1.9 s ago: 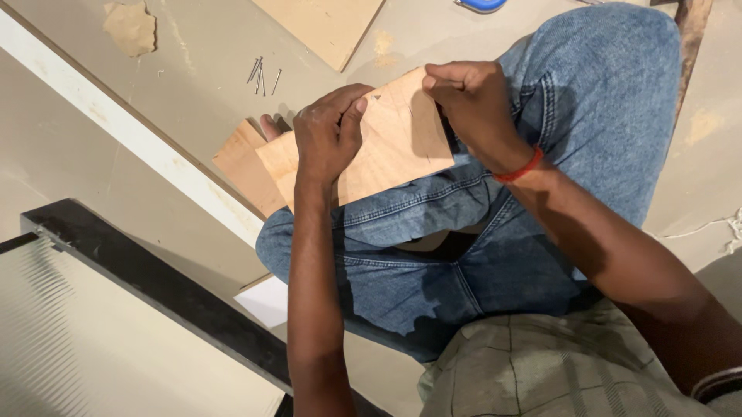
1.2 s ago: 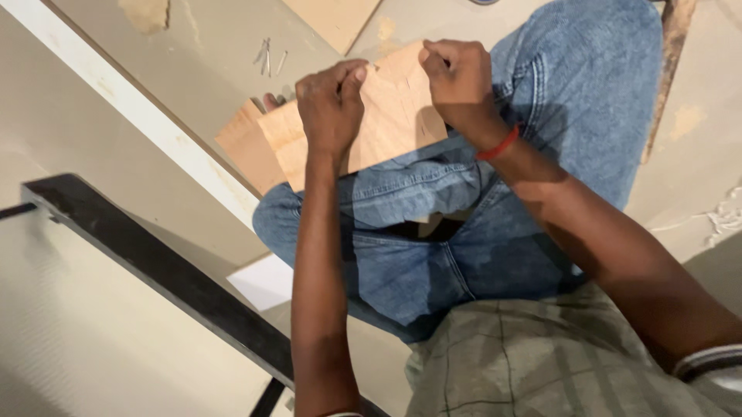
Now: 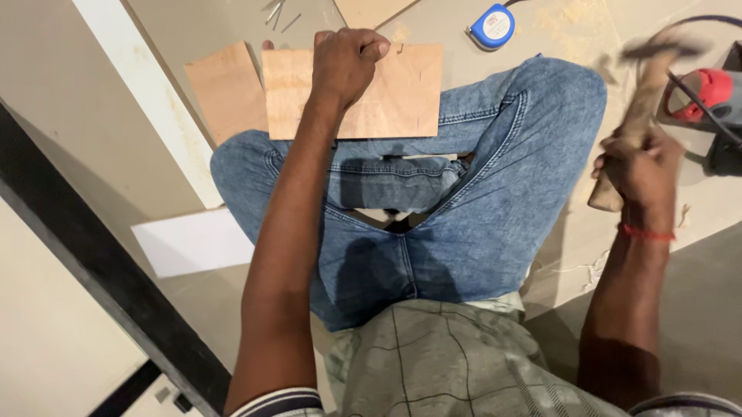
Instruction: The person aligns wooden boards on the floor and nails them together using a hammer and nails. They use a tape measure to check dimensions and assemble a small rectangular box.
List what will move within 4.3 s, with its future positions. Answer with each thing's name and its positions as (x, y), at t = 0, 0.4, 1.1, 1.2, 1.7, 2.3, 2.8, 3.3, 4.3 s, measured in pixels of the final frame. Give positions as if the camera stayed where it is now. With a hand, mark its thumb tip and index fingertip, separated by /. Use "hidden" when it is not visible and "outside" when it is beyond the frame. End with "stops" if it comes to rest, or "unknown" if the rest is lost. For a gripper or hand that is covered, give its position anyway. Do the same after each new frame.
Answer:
L-shaped plywood board assembly: (354, 94) (352, 95) (350, 88) (335, 86) (355, 79) (357, 78) (356, 81) (360, 82) (356, 67)
wooden-handled hammer: (640, 114) (478, 88) (472, 82) (634, 148) (468, 65) (448, 69) (461, 69) (497, 57) (454, 76)
left hand: (386, 44)/(383, 48) (382, 44)/(380, 49) (384, 37)/(382, 48) (384, 37)/(383, 44) (386, 29)/(384, 38) (387, 27)/(387, 38) (390, 31)/(389, 38) (395, 31)/(392, 32) (390, 18)/(387, 27)
right hand: (607, 141)/(608, 137) (482, 156)/(489, 137) (486, 141)/(502, 126) (546, 162)/(564, 126) (484, 129)/(499, 126) (475, 134)/(486, 134) (485, 127)/(497, 128) (499, 136)/(508, 139) (482, 125)/(497, 122)

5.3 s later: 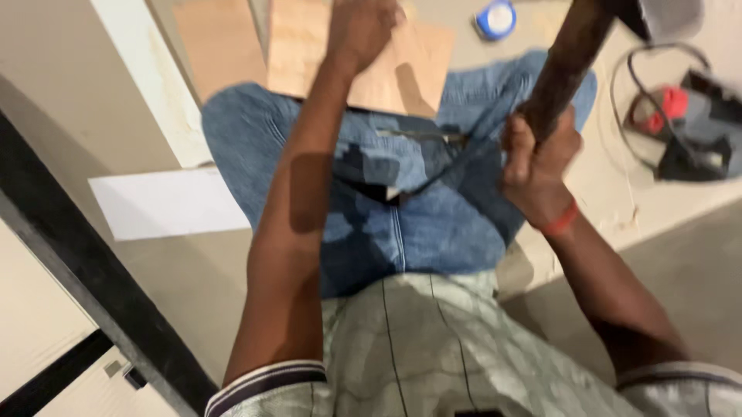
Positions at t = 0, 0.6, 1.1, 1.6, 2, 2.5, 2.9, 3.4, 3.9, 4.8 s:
L-shaped plywood board assembly: (359, 58) (357, 60) (356, 65) (371, 55) (370, 63) (371, 68) (377, 34) (372, 22) (375, 49) (385, 47)
wooden-handled hammer: (574, 52) (479, 53) (558, 59) (622, 137) (611, 98) stops
left hand: (397, 15)/(394, 17) (396, 17)/(392, 28) (391, 22)/(389, 27) (403, 11)/(396, 10) (387, 23)/(380, 22) outside (293, 12)/(299, 7) (290, 1)/outside outside outside
right hand: (515, 125)/(527, 115) (488, 104)/(503, 112) (543, 106)/(544, 127) (592, 161)/(583, 178) (437, 50)/(469, 29) (440, 56)/(449, 40) (439, 71)/(446, 45) (434, 77)/(439, 55) (437, 46)/(445, 24) (459, 19)/(463, 5)

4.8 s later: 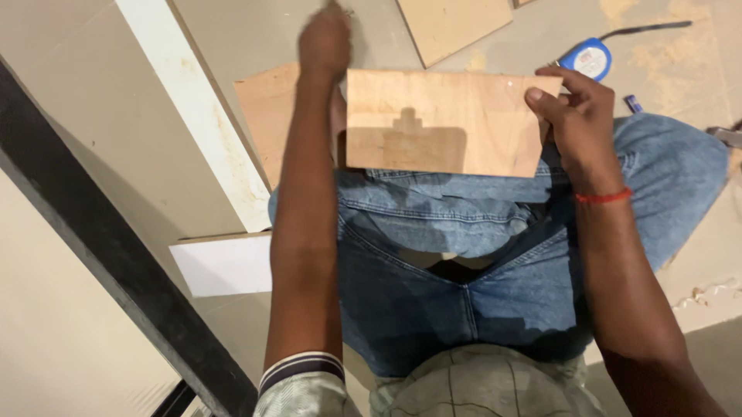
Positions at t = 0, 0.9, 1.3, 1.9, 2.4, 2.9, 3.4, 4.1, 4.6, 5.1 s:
L-shaped plywood board assembly: (446, 123) (461, 120) (459, 129) (456, 126) (461, 130) (459, 133) (455, 129) (459, 130) (460, 117) (459, 122)
wooden-handled hammer: (730, 145) (730, 145) (719, 156) (709, 166) (561, 138) (469, 144) (525, 135) (480, 130) (516, 146) (518, 143)
thin metal nail: hidden (418, 89) (414, 101) (418, 103) (427, 109) (410, 120) (404, 126) (406, 114) stops
left hand: (343, 27)/(336, 14) (410, 72)/(409, 64) (417, 76)/(417, 68) (418, 76)/(418, 67) (424, 83)/(425, 74) (423, 83)/(422, 77) (431, 90)/(426, 76) (433, 81)/(425, 71) (405, 64)/(380, 49) (386, 57)/(394, 57)
right hand: (531, 95)/(536, 77) (539, 82)/(542, 69) (713, 109)/(719, 99) (681, 175)/(691, 188) (554, 198)/(556, 201) (489, 190)/(506, 174) (527, 178)/(542, 186) (500, 187)/(516, 174) (521, 191)/(535, 189) (521, 188)/(539, 193)

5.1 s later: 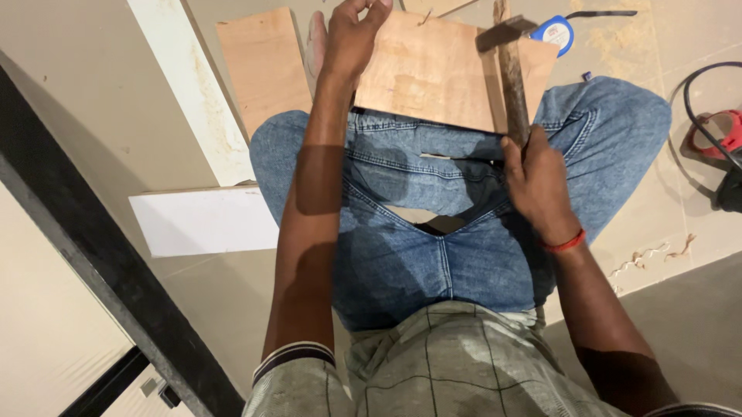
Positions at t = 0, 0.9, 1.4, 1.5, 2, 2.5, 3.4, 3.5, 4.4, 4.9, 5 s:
L-shaped plywood board assembly: (450, 76) (460, 60) (456, 62) (454, 51) (461, 65) (457, 76) (462, 71) (467, 67) (471, 64) (470, 70) (466, 71)
wooden-handled hammer: (512, 83) (495, 48) (499, 55) outside outside (486, 71) (588, 46) (511, 74) (569, 39) (624, 45) (506, 77)
left hand: outside/(391, 4) outside/(389, 4) outside outside outside/(392, 3) outside/(396, 9) outside/(401, 7) outside/(402, 7) outside/(410, 4) outside/(403, 9) outside/(406, 3)
right hand: (507, 137)/(522, 144) (502, 104)/(513, 111) (519, 110)/(529, 113) (618, 96)/(598, 106) (590, 76)/(563, 95) (508, 106)/(516, 111) (546, 77)/(538, 94) (526, 84)/(525, 105) (554, 74)/(555, 82) (537, 83)/(540, 88) (503, 103)/(518, 94)

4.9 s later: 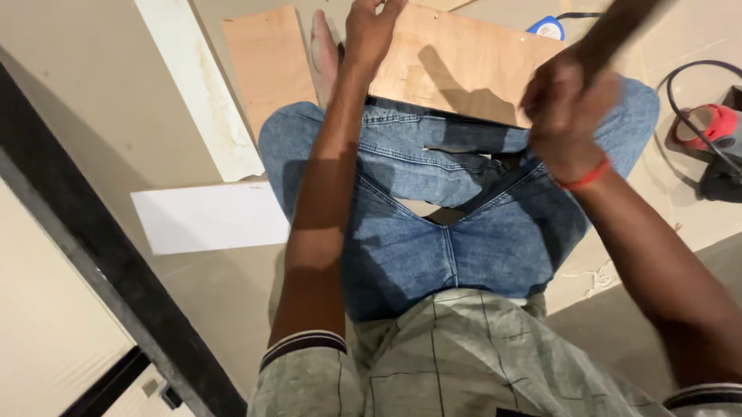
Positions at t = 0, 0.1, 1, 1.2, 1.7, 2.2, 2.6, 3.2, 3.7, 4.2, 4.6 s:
L-shaped plywood board assembly: (464, 67) (461, 68) (456, 72) (459, 75) (492, 47) (405, 46) (295, 174) outside outside stops
wooden-handled hammer: (614, 32) (506, 67) (527, 38) (678, 58) (650, 178) (654, 125) stops
blue tape measure: (547, 29) (547, 29) (547, 29) (547, 29) (547, 29) (554, 68) (519, 14) (576, 110) (593, 90) (435, 147) (378, 171)
left hand: outside/(399, 7) outside/(402, 1) outside/(396, 12) (401, 11)/(377, 3) (428, 77)/(472, 34) (316, 54)/(313, 59) (251, 201)/(248, 213) (369, 29)/(367, 20) (424, 17)/(429, 32) (419, 114)/(432, 104) (387, 166)/(378, 160)
right hand: (530, 76)/(533, 82) (498, 96)/(511, 88) (522, 82)/(544, 99) (627, 102)/(618, 132) (607, 189)/(605, 217) (531, 89)/(541, 27) (516, 37)/(520, 23) (581, 58)/(552, 73) (605, 27)/(556, 57) (431, 133)/(429, 128) (568, 104)/(553, 99)

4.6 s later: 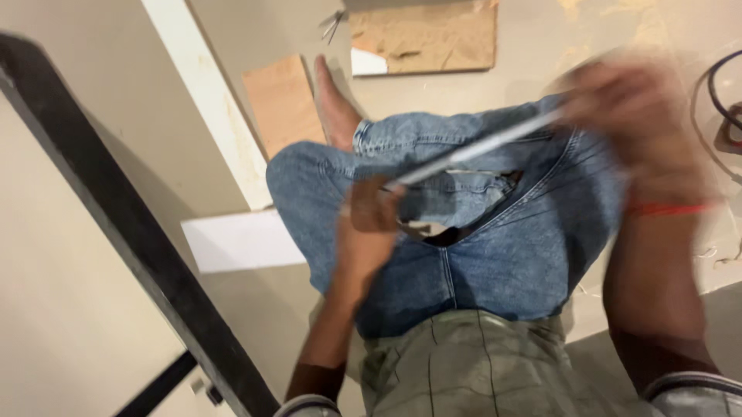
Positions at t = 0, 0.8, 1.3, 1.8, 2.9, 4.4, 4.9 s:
L-shaped plywood board assembly: (423, 35) outside (485, 126) (496, 145) (494, 147) (220, 15) (220, 15)
blue tape measure: (377, 203) (263, 258) (250, 281) (228, 293) (222, 266) (335, 272) (335, 267)
left hand: (396, 190)/(389, 184) (250, 230)/(264, 228) (254, 243)/(257, 239) (237, 255)/(235, 251) (236, 222)/(236, 227) (316, 244)/(322, 256) (311, 237)/(318, 250)
right hand: (572, 124)/(557, 119) outside (565, 79)/(550, 75) (580, 93)/(555, 99) (575, 98)/(552, 96) outside (472, 242)/(481, 235)

